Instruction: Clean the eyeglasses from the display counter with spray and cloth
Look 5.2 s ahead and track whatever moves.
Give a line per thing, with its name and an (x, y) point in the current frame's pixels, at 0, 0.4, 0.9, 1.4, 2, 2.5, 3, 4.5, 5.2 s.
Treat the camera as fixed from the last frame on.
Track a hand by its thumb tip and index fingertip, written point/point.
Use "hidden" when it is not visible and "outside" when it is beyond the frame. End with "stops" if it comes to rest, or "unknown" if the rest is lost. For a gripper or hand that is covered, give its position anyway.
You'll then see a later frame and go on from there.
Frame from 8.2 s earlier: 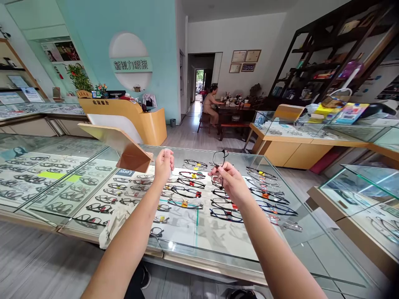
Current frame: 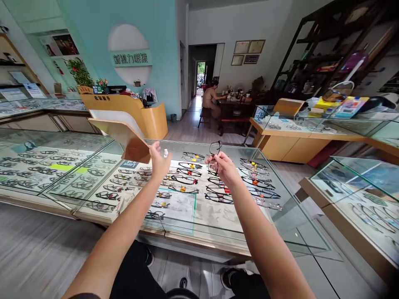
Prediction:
black round eyeglasses: (214, 157) (214, 157) (209, 158) (203, 162) (197, 166) (206, 160) stops
small white spray bottle: (165, 156) (167, 154) (185, 154) (183, 159) (191, 166) (175, 157) (164, 151) (164, 156) (164, 156)
beige cleaning cloth: (122, 208) (122, 208) (122, 208) (122, 208) (122, 208) (122, 208) (122, 208) (131, 182) (144, 199)
left hand: (169, 153)/(160, 144) (172, 159)/(169, 157) (195, 154)/(192, 160) (174, 143)/(185, 166) (194, 157)/(190, 172) (203, 166)/(190, 178) (169, 153)/(166, 151) (113, 156)/(115, 156) (127, 187)/(127, 182)
right hand: (214, 156)/(218, 161) (215, 155)/(217, 161) (210, 158)/(212, 161) (203, 163)/(206, 165) (198, 167)/(201, 170) (207, 160)/(209, 164) (210, 158)/(213, 163) (208, 160)/(212, 164) (208, 161)/(209, 163)

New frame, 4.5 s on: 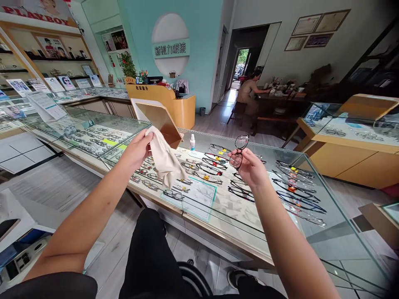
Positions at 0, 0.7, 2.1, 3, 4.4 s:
black round eyeglasses: (239, 151) (238, 152) (235, 153) (236, 152) (228, 160)
beige cleaning cloth: (164, 159) (170, 178) (162, 177) (174, 165) (200, 190)
left hand: (153, 133)/(155, 134) (159, 164)/(159, 159) (156, 174)/(150, 175) (177, 145)/(174, 145) (195, 184)/(191, 179)
right hand: (241, 151)/(243, 156) (240, 151)/(241, 155) (237, 153)/(240, 156) (240, 152)/(241, 157) (233, 156)/(232, 162)

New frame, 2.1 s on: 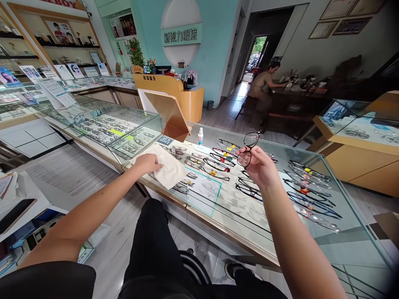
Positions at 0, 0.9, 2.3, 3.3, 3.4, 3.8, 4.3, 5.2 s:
black round eyeglasses: (247, 149) (250, 148) (244, 156) (251, 153) (251, 152) (249, 155) (247, 164) (240, 161)
beige cleaning cloth: (168, 169) (183, 158) (211, 186) (226, 187) (226, 188) (228, 175) (205, 166) (205, 175)
left hand: (162, 166)/(156, 167) (187, 138)/(183, 137) (204, 179)/(199, 173) (227, 156)/(214, 161) (228, 155)/(217, 159) (226, 156)/(219, 156) (197, 144)/(202, 140) (199, 152)/(205, 149)
right hand: (250, 149)/(252, 153) (253, 148)/(254, 153) (251, 152)/(247, 158) (258, 148)/(252, 153) (258, 149)/(252, 152) (251, 150)/(245, 152) (252, 160)/(248, 164) (247, 157)/(241, 161)

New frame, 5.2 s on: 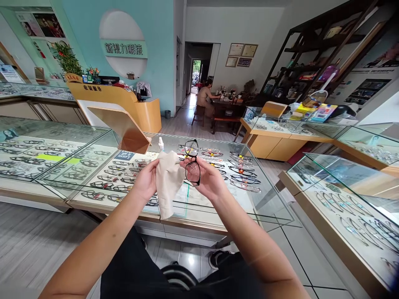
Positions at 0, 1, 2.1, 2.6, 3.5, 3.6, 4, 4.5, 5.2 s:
black round eyeglasses: (192, 161) (192, 172) (196, 163) (196, 164) (192, 167) (191, 166) (189, 164) (191, 156) (205, 138)
beige cleaning cloth: (168, 180) (172, 193) (172, 206) (174, 206) (183, 204) (179, 203) (182, 201) (188, 187) (198, 158)
left hand: (161, 161)/(166, 158) (177, 165)/(173, 173) (197, 179)/(188, 179) (199, 179)/(190, 180) (192, 179)/(168, 176) (192, 179)/(167, 182) (190, 176)/(186, 182) (199, 168)/(198, 163) (203, 142)/(205, 153)
right hand: (196, 157)/(193, 161) (196, 170)/(194, 173) (199, 161)/(200, 167) (199, 163)/(202, 169) (193, 168)/(196, 171) (193, 168)/(195, 170) (190, 165)/(192, 168) (194, 155)/(195, 161) (207, 136)/(207, 142)

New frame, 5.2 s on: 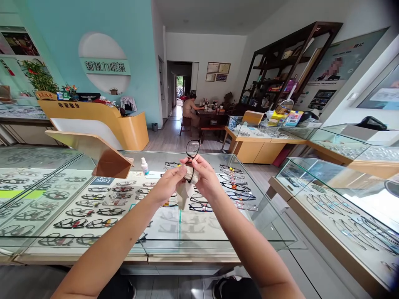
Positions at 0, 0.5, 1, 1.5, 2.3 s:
left hand: (188, 167)/(192, 177) (193, 175)/(189, 167) (193, 177)/(182, 174) (192, 174)/(180, 175) (195, 180)/(187, 185)
right hand: (192, 160)/(194, 165) (190, 166)/(191, 167) stops

